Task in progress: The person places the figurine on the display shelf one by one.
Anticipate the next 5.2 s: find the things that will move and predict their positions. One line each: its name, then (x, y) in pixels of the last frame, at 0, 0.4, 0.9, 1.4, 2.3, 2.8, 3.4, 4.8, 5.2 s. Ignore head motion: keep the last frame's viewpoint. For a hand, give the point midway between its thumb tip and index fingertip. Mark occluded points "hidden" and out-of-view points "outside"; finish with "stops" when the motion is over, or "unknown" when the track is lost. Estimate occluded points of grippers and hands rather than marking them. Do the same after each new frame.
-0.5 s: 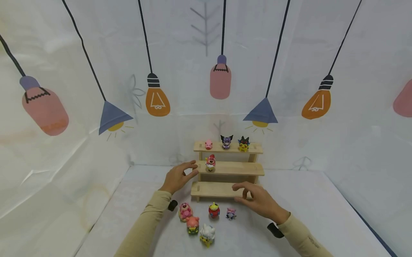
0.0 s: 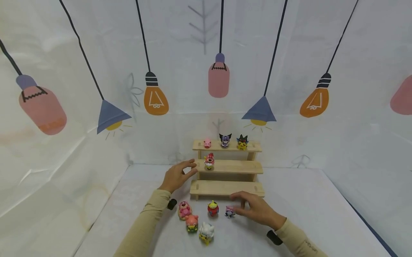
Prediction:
small pink and purple figurine: (230, 212) (229, 211) (229, 211) (229, 211) (228, 201) (230, 183) (228, 163) stops
right hand: (233, 207) (232, 213) (230, 216) (230, 216) (229, 203) (232, 185) (229, 165) (227, 163) (227, 163)

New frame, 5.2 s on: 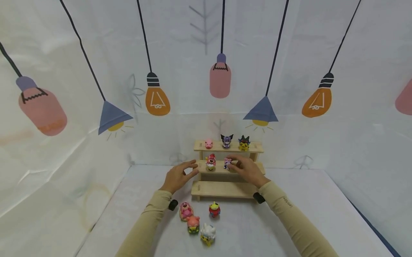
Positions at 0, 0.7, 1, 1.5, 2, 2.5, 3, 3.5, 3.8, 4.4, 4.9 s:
green alien figurine in red outfit: (214, 209) (214, 209) (214, 209) (214, 209) (215, 209) (215, 208) (216, 209) (216, 209) (218, 208) (230, 197) (239, 189)
right hand: (228, 163) (235, 172) (227, 190) (218, 207) (215, 210) (215, 212) (216, 213) (216, 213) (218, 212) (232, 201) (241, 192)

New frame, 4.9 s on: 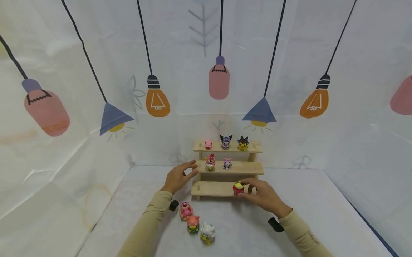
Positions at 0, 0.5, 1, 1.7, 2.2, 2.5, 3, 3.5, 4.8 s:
green alien figurine in red outfit: (238, 188) (247, 177) (248, 168) (247, 164) stops
right hand: (240, 192) (249, 181) (251, 171) (250, 166) (249, 164) (249, 164) (255, 169) (252, 182) (210, 235)

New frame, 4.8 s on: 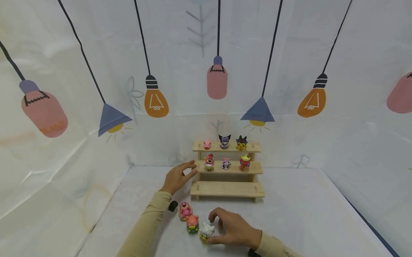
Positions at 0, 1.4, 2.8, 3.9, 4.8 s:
yellow figurine with white hat: (207, 233) (210, 233) (220, 205) (215, 187) (210, 185)
right hand: (209, 235) (209, 236) (220, 209) (216, 189) (210, 188)

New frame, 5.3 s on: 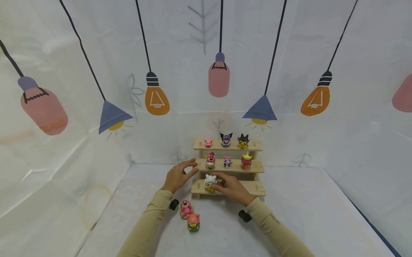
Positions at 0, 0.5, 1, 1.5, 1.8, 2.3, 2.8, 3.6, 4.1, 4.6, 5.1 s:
right hand: (210, 183) (210, 182) (217, 181) (219, 190) (214, 197) (204, 208) (196, 219) (191, 225) (191, 226) (193, 227) (197, 229)

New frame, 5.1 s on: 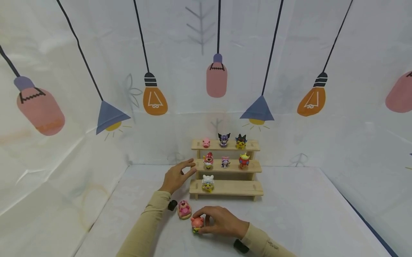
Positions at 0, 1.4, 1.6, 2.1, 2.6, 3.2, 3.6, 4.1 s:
coral pink and green figurine: (198, 224) (225, 202) (228, 196) (231, 187) (229, 184) stops
right hand: (195, 229) (223, 205) (227, 200) (231, 189) (230, 186) stops

